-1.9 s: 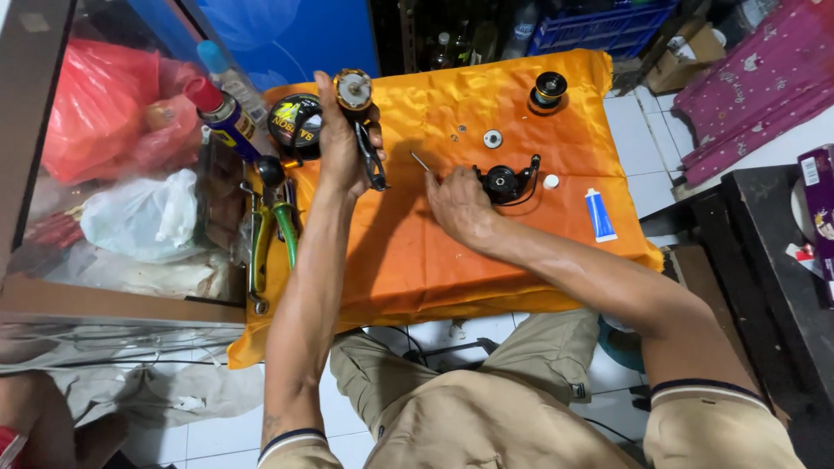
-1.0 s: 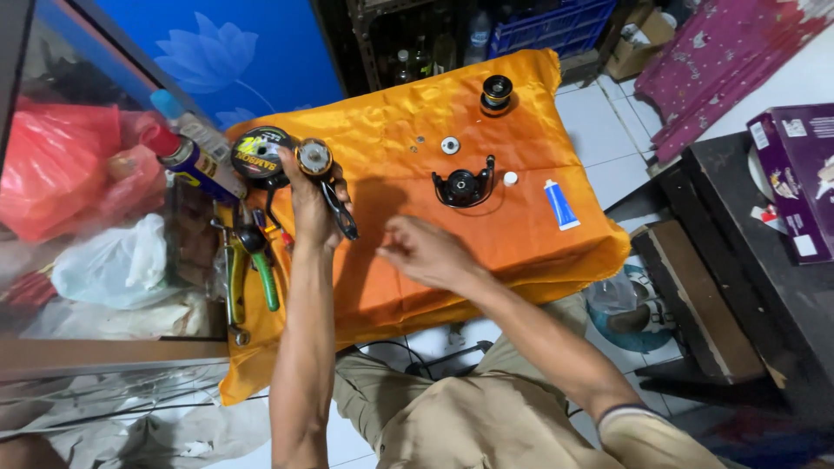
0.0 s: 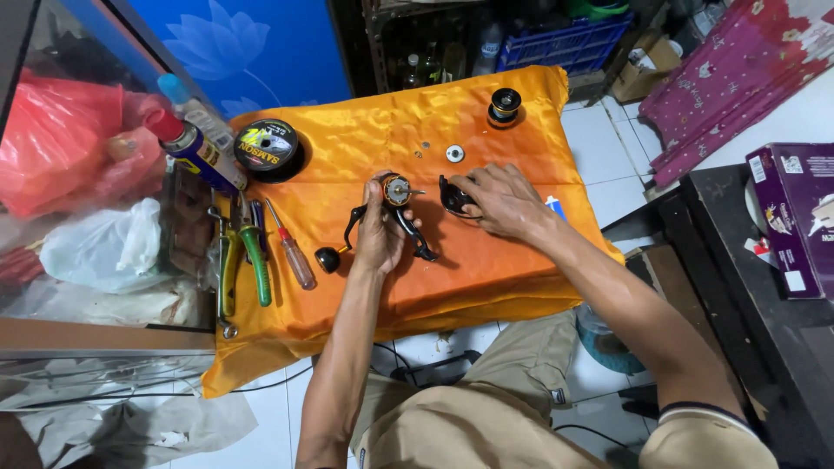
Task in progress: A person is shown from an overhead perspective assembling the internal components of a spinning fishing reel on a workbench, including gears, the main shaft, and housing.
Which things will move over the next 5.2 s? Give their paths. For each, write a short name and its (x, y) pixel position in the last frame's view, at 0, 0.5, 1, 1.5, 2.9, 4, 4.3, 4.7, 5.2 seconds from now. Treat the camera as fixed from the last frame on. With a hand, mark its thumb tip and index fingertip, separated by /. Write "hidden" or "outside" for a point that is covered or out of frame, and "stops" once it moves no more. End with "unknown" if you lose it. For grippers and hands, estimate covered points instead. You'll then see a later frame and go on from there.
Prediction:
black and gold fishing reel body with crank handle: (396, 199) (390, 183) (401, 186) (398, 188) (380, 199) (412, 198) (414, 199) (422, 203) (432, 206)
black reel rotor with wire bail: (459, 197) (490, 180) (501, 191) (501, 189) (498, 205) (465, 197) (464, 194) (463, 197) (457, 197)
left hand: (375, 184)/(381, 176) (385, 184)/(370, 169) (429, 194)/(387, 166) (433, 196)/(386, 169) (403, 206)/(367, 178) (422, 198)/(406, 179) (436, 215)/(404, 170) (436, 216)/(411, 171) (438, 214)/(436, 188)
right hand: (465, 211)/(455, 182) (510, 194)/(504, 179) (526, 199)/(513, 184) (522, 204)/(518, 191) (518, 219)/(511, 201) (464, 222)/(474, 200) (459, 220)/(473, 199) (472, 236)/(466, 188) (477, 241)/(474, 168)

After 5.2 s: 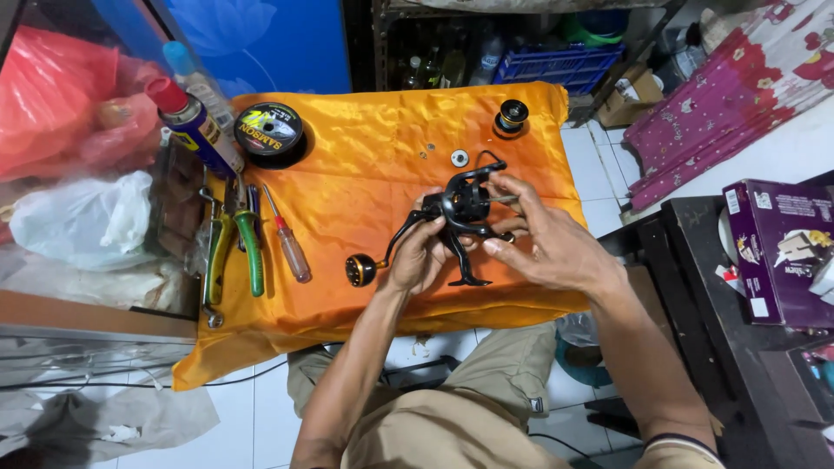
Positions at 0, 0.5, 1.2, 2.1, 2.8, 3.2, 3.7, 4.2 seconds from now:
black and gold fishing reel body with crank handle: (437, 208) (440, 217) (435, 226) (430, 225) (428, 216) (424, 220) (424, 227) (434, 226)
black reel rotor with wire bail: (467, 202) (461, 216) (452, 208) (444, 208) (439, 196) (437, 200) (438, 214) (448, 212)
left hand: (443, 217)/(441, 191) (442, 226)/(458, 207) (435, 231)/(446, 221) (437, 235)/(446, 222) (435, 231)/(447, 214) (433, 235)/(438, 225) (437, 239)/(437, 214) (456, 230)/(452, 213)
right hand: (487, 246)/(489, 175) (478, 235)/(472, 202) (458, 222)/(468, 195) (484, 211)/(499, 178) (469, 228)/(480, 208) (455, 227)/(476, 212) (454, 232)/(468, 211) (457, 248)/(453, 225)

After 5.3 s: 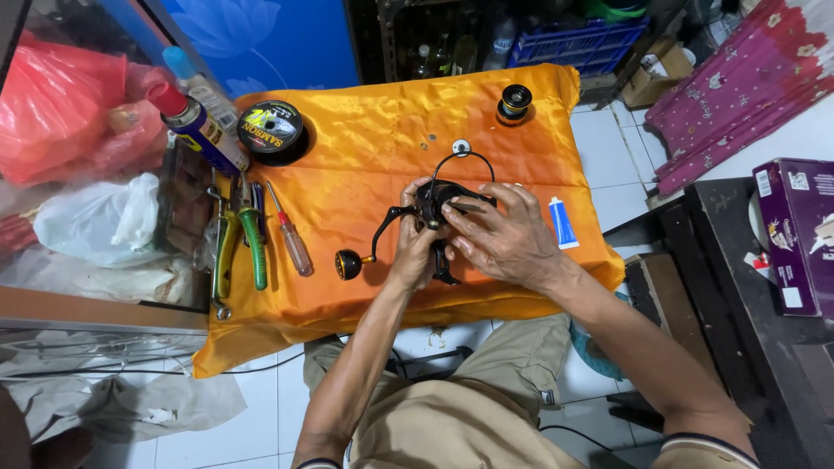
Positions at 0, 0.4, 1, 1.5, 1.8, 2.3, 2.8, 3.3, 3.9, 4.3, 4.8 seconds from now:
left hand: (449, 222)/(429, 183) (452, 217)/(449, 210) (459, 226)/(458, 220) (457, 228)/(453, 224) (455, 228)/(449, 224) (455, 226)/(435, 183) (457, 230)/(452, 214) (457, 230)/(446, 206) (461, 216)/(449, 204) (432, 193)/(415, 174) (460, 229)/(445, 200)
right hand: (455, 238)/(441, 214) (452, 235)/(440, 208) (461, 218)/(458, 208) (457, 214)/(457, 207) (455, 210)/(459, 206) (460, 215)/(466, 214) (456, 234)/(453, 213) (449, 236)/(451, 162) (466, 221)/(477, 206) (438, 247)/(446, 236) (448, 220)/(444, 198)

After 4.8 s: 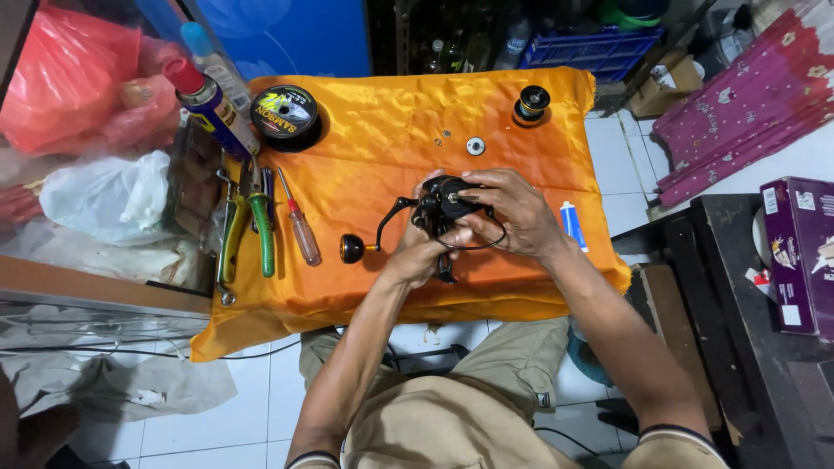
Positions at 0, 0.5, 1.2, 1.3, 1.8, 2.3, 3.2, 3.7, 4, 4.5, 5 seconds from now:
black reel rotor with wire bail: (452, 198) (444, 188) (452, 195) (449, 195) (441, 190) (438, 192) (458, 210) (455, 208) (462, 209) (446, 198) (461, 222)
left hand: (475, 226)/(461, 196) (412, 206)/(416, 163) (418, 207)/(429, 214) (412, 209)/(430, 216) (407, 209)/(427, 206) (400, 199)/(427, 187) (425, 209)/(445, 200) (427, 210)/(443, 196) (428, 222)/(447, 211) (406, 198)/(430, 188) (422, 218)/(452, 229)
right hand: (463, 217)/(462, 194) (433, 240)/(455, 191) (494, 181)/(445, 172) (507, 179)/(442, 174) (504, 198)/(489, 157) (557, 146)/(501, 141) (470, 204)/(449, 201) (460, 208)/(445, 198) (462, 201)/(448, 192) (493, 187)/(482, 185) (458, 162)/(446, 188)

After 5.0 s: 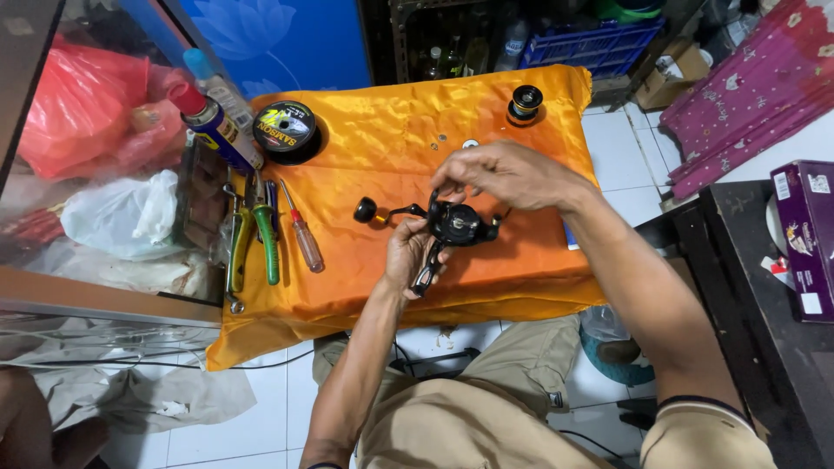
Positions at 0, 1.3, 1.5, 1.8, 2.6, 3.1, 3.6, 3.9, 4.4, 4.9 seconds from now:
black and gold fishing reel body with crank handle: (439, 225) (428, 218) (437, 216) (428, 212) (425, 211) (429, 213) (426, 207) (428, 194) (463, 195) (479, 189)
black reel rotor with wire bail: (457, 223) (455, 208) (454, 206) (437, 195) (432, 194) (436, 197) (438, 190) (436, 174) (477, 173) (495, 166)
left hand: (421, 221)/(451, 231) (420, 220)/(426, 220) (422, 218)/(437, 218) (407, 202)/(433, 204) (399, 198)/(437, 200) (399, 194)/(443, 199) (399, 195)/(438, 193) (398, 184)/(435, 185) (452, 236)/(451, 212) (424, 246)/(411, 229)
right hand: (446, 164)/(438, 190) (435, 220)/(428, 204) (437, 216)/(426, 184) (461, 197)/(485, 141) (452, 194)/(460, 153) (455, 199)/(469, 165) (471, 193)/(496, 163) (432, 257)/(428, 243) (510, 244)/(488, 273) (537, 235)/(513, 266)

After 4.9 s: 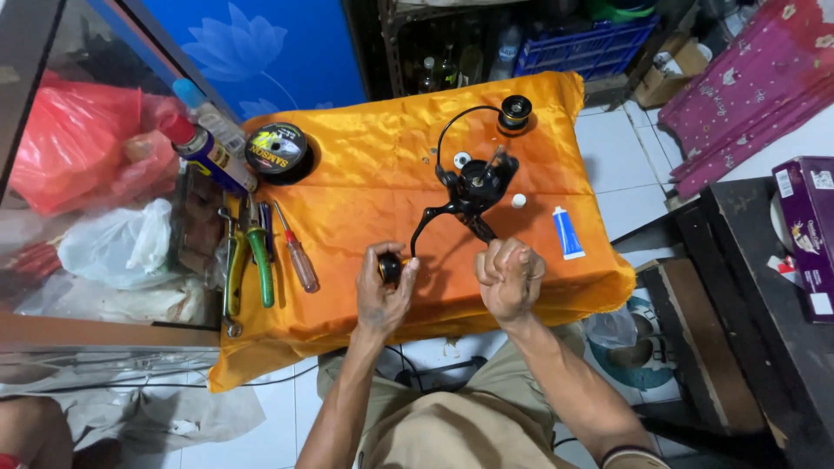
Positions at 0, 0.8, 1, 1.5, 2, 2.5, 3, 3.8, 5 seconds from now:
black and gold fishing reel body with crank handle: (467, 203) (451, 224) (453, 224) (448, 228) (448, 236) (443, 233) (435, 240) (433, 234) (442, 239)
black reel rotor with wire bail: (480, 181) (460, 206) (462, 206) (455, 212) (452, 221) (447, 214) (437, 218) (436, 214) (447, 219)
left hand: (415, 262)/(402, 245) (397, 208)/(390, 206) (406, 207)/(396, 200) (435, 226)/(409, 201) (436, 231)/(452, 216) (413, 239)/(410, 214) (381, 207)/(380, 179) (359, 200)/(362, 210) (360, 177)/(366, 178)
right hand: (525, 249)/(503, 281) (486, 264)/(476, 298) (487, 266)/(476, 299) (473, 270)/(466, 303) (456, 281)/(454, 312) (465, 268)/(460, 301) (472, 267)/(466, 301) (480, 263)/(476, 303) (474, 282)/(466, 317)

